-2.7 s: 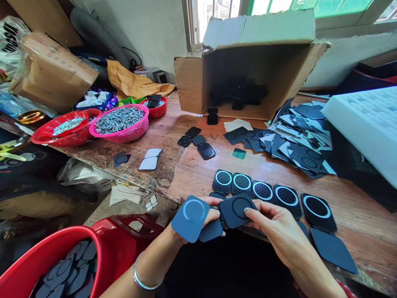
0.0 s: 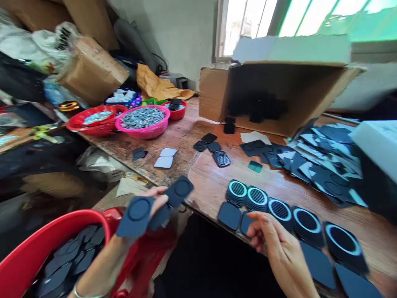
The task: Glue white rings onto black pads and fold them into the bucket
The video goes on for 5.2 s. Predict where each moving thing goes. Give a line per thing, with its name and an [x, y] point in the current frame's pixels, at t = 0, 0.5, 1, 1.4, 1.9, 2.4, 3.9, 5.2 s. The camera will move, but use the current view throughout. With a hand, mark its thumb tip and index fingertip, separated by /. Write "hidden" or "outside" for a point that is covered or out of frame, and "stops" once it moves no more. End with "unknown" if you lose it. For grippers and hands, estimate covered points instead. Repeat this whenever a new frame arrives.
black cover sheet with embossed circle: hidden hidden [156, 226] [204, 251] [219, 266] [258, 243] [239, 227] [238, 223]
black hinged pad base: [234, 204] [234, 204] [234, 204] [234, 204] [234, 204] [234, 203] [213, 242] [214, 241]

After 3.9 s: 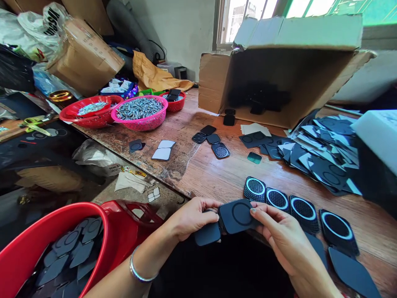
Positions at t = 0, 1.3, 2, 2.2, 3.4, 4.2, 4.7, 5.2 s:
black cover sheet with embossed circle: [238, 215] [236, 212] [235, 214] [236, 215] [216, 223] hidden hidden hidden
black hinged pad base: [211, 231] [212, 229] [213, 232] [213, 233] [200, 241] hidden hidden hidden
black hinged pad base: [217, 146] [217, 146] [217, 146] [217, 146] [217, 146] [217, 146] [216, 143] [215, 181]
left hand: [224, 222]/[233, 214] [226, 212]/[231, 210] [226, 214]/[234, 210] [227, 214]/[234, 211] [203, 219]/[199, 237] unknown
right hand: [249, 206]/[248, 209] [249, 209]/[251, 217] [250, 208]/[251, 218] [249, 208]/[251, 218] [236, 202]/[226, 226] [235, 203]/[231, 208] [216, 152]/[223, 147] [235, 179]/[215, 174]

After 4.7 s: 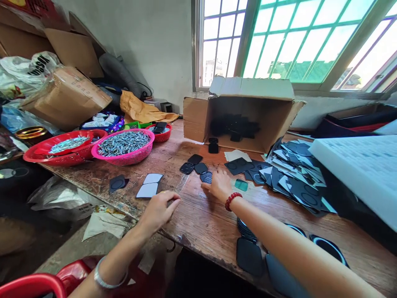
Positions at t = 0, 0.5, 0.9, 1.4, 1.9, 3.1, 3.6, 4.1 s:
black hinged pad base: [204, 173] [206, 218] [206, 207] stops
black hinged pad base: [191, 164] [192, 160] [190, 186] [192, 198] [188, 201] stops
black hinged pad base: [213, 146] [213, 146] [213, 146] [212, 145] [201, 159] [220, 219] stops
small white glue bottle: hidden hidden hidden hidden hidden hidden outside [333, 233]
left hand: [180, 199]/[182, 201] [194, 164]/[190, 159] [187, 185]/[190, 184] [197, 215]/[198, 201] [198, 216]/[202, 208] [202, 223]/[204, 206] [211, 241]/[217, 218] [223, 248]/[222, 217]
right hand: [205, 183]/[211, 176] [227, 213]/[207, 209] [222, 164]/[221, 167] [207, 152]/[214, 150] [215, 154]/[209, 154] unknown

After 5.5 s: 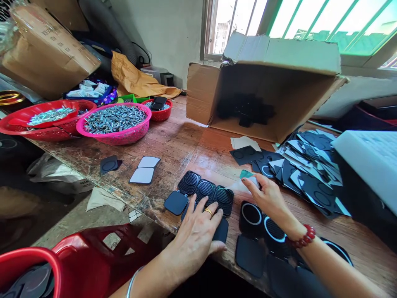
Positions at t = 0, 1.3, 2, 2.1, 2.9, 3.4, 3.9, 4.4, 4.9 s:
small white glue bottle: [256, 182] [252, 195] [248, 179] [253, 183] [225, 175] [220, 185] [212, 174] [223, 173] [208, 164]
left hand: [225, 249]/[224, 212] [223, 249]/[223, 211] [222, 249]/[223, 210] [223, 249]/[223, 210] [206, 222]/[203, 203] [205, 223]/[202, 204] [206, 223]/[202, 203] [191, 203]/[191, 191] [188, 207]/[188, 196]
right hand: [243, 177]/[249, 189] [241, 190]/[253, 202] [237, 177]/[246, 185] [242, 179]/[251, 188] [222, 168]/[233, 177] [215, 179]/[229, 187] [211, 169]/[218, 173] [220, 164]/[229, 176] [204, 158]/[213, 166]

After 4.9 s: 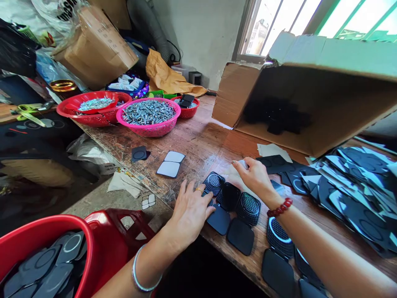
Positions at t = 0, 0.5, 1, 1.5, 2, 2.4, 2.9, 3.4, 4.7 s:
small white glue bottle: [237, 168] [231, 179] [221, 166] [247, 177] [363, 246] outside outside outside hidden
left hand: [213, 208]/[212, 196] [213, 207]/[212, 196] [214, 208]/[212, 196] [211, 206]/[212, 196] [248, 241]/[253, 225] [262, 264]/[278, 256] [273, 270]/[283, 258] [278, 268]/[288, 260] [234, 221]/[238, 212]
right hand: [233, 161]/[243, 171] [228, 170]/[241, 178] [218, 161]/[225, 166] [249, 164]/[258, 178] [379, 240]/[359, 246] outside outside outside outside/[396, 181]

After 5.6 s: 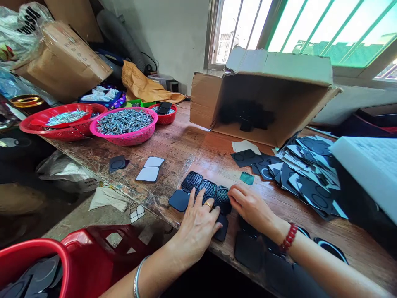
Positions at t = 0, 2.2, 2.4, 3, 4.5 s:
thin white ring: hidden [313, 149] [234, 175] [214, 177] [195, 191]
left hand: [221, 224]/[221, 210] [194, 204]/[197, 195] [198, 210]/[198, 199] [203, 210]/[202, 198] unknown
right hand: [230, 196]/[229, 202] [320, 149]/[320, 148] [240, 168]/[240, 169] [214, 174]/[214, 176] outside

